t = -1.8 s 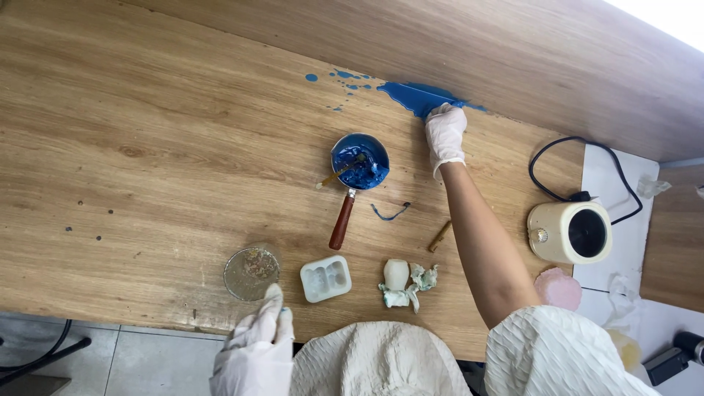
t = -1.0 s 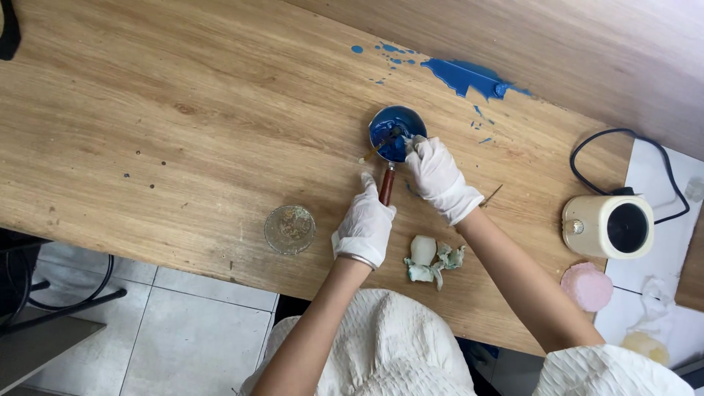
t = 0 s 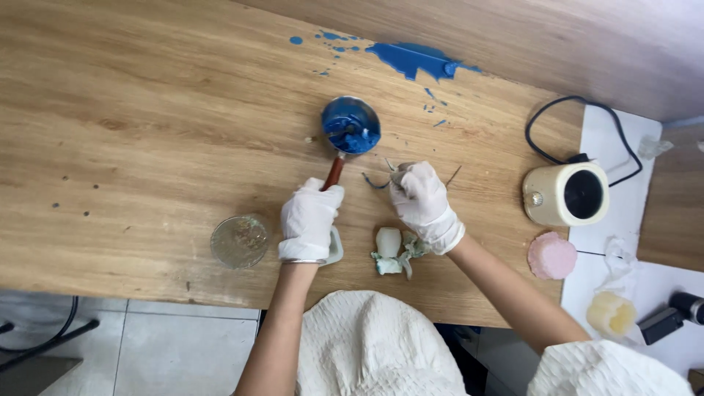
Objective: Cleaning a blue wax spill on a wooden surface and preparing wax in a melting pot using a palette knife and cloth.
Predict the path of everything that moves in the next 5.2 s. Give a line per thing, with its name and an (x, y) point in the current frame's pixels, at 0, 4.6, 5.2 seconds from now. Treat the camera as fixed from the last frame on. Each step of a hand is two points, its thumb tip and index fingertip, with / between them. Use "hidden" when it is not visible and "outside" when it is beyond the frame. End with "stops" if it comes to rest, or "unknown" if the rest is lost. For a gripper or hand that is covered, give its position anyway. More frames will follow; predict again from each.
small palette knife wrapped in cloth: (394, 169) (414, 64) (399, 48)
left hand: (338, 187)/(332, 192) (284, 296)/(274, 273) (283, 295)/(275, 276)
right hand: (394, 186)/(396, 184) (417, 62)/(416, 54) (408, 60)/(400, 48)

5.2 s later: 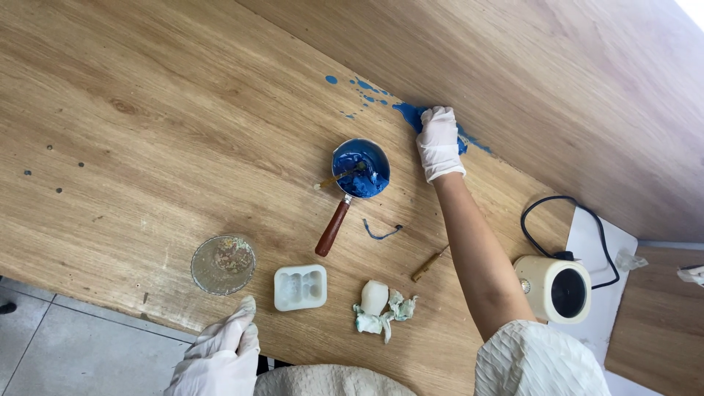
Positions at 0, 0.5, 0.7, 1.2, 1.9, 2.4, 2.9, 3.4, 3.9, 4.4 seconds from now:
small metal melting pot with wooden handle: (361, 169) (361, 169) (361, 169) (380, 172) (381, 174) (381, 178) (373, 182) stops
small palette knife wrapped in cloth: (424, 117) (412, 132) (415, 164) (418, 177) (463, 226) (433, 175) (394, 178) (396, 183) (437, 205) (477, 204)
left hand: (252, 336)/(248, 312) (268, 317)/(266, 291) (345, 271)/(323, 232) (357, 240)/(347, 229) (350, 242)/(339, 234) (365, 225)/(339, 235) (356, 222)/(335, 233) (356, 222)/(334, 238) (351, 229)/(328, 238) (350, 243)/(313, 217)
right hand: (430, 129)/(425, 116) (417, 132)/(420, 127) (418, 168)/(422, 164) (421, 182)/(419, 180) (480, 239)/(455, 224) (431, 179)/(437, 182) (407, 189)/(395, 166) (410, 196)/(401, 174) (443, 207)/(443, 209) (473, 203)/(478, 205)

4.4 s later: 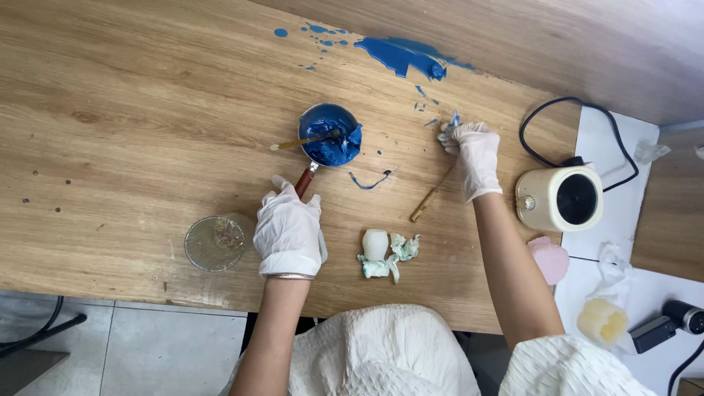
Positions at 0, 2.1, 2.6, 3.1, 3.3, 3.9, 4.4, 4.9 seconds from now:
small palette knife wrapped in cloth: (452, 129) (399, 58) (383, 53) (372, 47) (367, 49) (353, 96) (351, 120) (367, 132)
right hand: (447, 129)/(453, 130) (399, 57)/(398, 60) (379, 50)/(381, 55) (367, 48)/(370, 49) (365, 48)/(367, 48) (354, 97)/(359, 100) (366, 140)/(352, 118) (384, 157)/(373, 141)

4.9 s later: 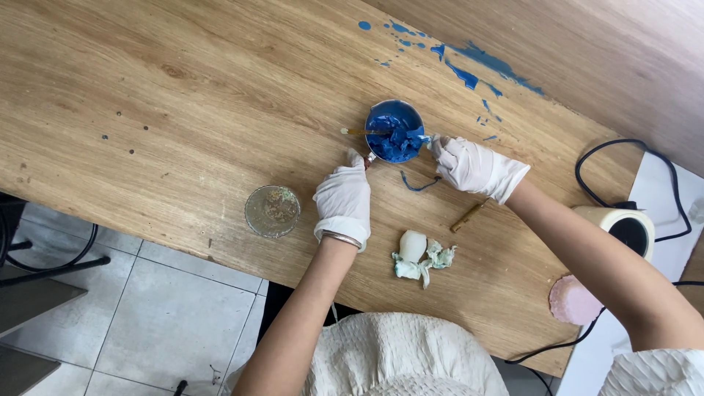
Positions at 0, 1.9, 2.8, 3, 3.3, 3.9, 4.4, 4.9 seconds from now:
small palette knife wrapped in cloth: (429, 141) (443, 68) (435, 137) (430, 139) (430, 140) (431, 141) (515, 171) (505, 144)
left hand: (353, 175)/(347, 148) (315, 327)/(301, 303) (430, 146)/(427, 123) (425, 144)/(424, 128) (426, 135)/(423, 129) (414, 135)/(406, 136) (420, 159)/(429, 135) (420, 166)/(427, 124)
right hand: (441, 168)/(433, 150) (440, 65)/(442, 66) (437, 144)/(438, 139) (433, 148)/(433, 145) (431, 150)/(431, 149) (432, 149)/(434, 139) (516, 170)/(517, 163) (505, 146)/(509, 148)

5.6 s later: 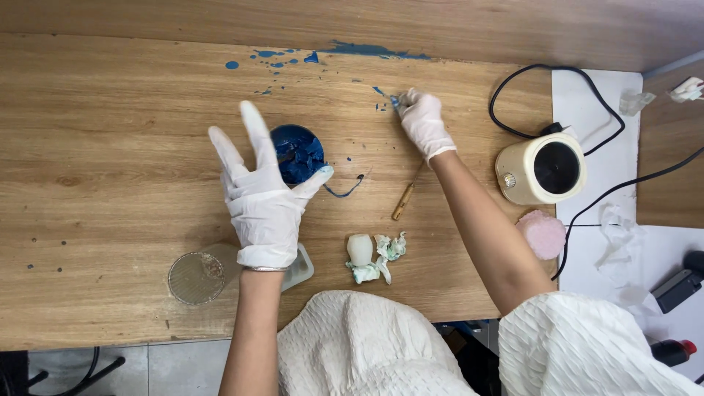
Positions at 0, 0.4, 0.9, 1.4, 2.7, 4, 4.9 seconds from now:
small palette knife wrapped in cloth: (399, 102) (440, 82) (397, 85) (385, 81) (343, 41) (319, 44) (329, 119)
left hand: (327, 172)/(250, 108) (297, 169)/(163, 170) (320, 182)/(173, 148) (286, 160)/(158, 153) (268, 161)/(145, 128) (264, 163)/(147, 123) (333, 133)/(304, 95)
right hand: (402, 105)/(406, 107) (447, 76)/(451, 77) (398, 82)/(402, 85) (385, 78)/(389, 78) (344, 39)/(348, 44) (316, 44)/(326, 51) (333, 122)/(333, 118)

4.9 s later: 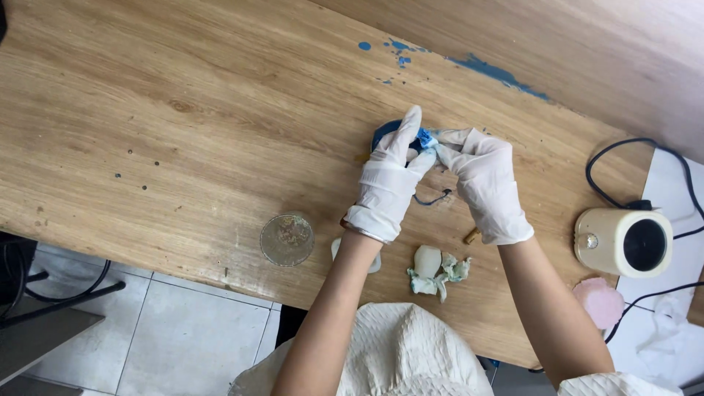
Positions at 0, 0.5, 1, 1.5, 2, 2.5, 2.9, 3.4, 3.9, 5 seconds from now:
small palette knife wrapped in cloth: (431, 141) (426, 163) (439, 155) (417, 145) (415, 141) (449, 88) (414, 45) (411, 43) (403, 35) (392, 28)
left hand: (430, 155)/(414, 111) (420, 158)/(416, 147) (402, 149)/(400, 133) (413, 157)/(400, 132) (411, 149)/(405, 140) (393, 149)/(406, 117) (406, 156)/(410, 120) (405, 156)/(405, 109) (406, 156)/(406, 113) (405, 155)/(404, 115)
right hand: (436, 146)/(435, 141) (430, 164)/(431, 165) (445, 150)/(444, 159) (425, 143)/(424, 151) (419, 142)/(415, 149) (454, 87)/(455, 93) (417, 42)/(418, 43) (412, 38)/(413, 44) (408, 32)/(406, 36) (392, 30)/(391, 30)

